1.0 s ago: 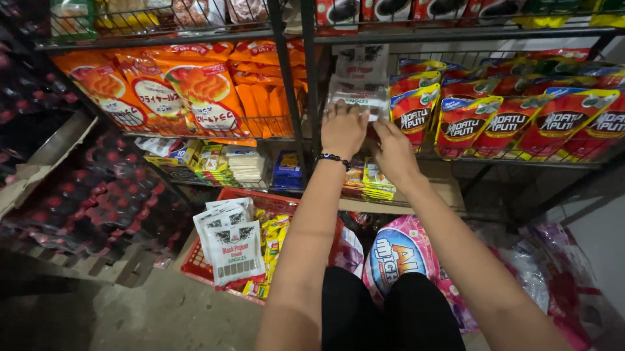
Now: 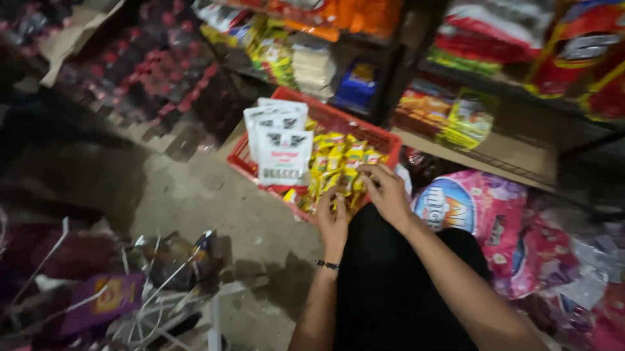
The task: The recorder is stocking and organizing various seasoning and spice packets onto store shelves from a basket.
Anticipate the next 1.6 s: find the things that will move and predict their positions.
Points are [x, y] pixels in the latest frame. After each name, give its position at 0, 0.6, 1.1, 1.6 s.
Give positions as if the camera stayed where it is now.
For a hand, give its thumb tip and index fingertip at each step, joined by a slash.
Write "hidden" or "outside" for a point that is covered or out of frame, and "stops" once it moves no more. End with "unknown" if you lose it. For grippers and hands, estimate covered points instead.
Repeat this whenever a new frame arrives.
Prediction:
left hand: [342, 195]/[340, 187] [273, 196]/[266, 192] [273, 176]/[255, 168] [282, 174]/[278, 170]
right hand: [366, 176]/[362, 167] [310, 178]/[305, 173] [303, 181]/[300, 170] [303, 173]/[303, 169]

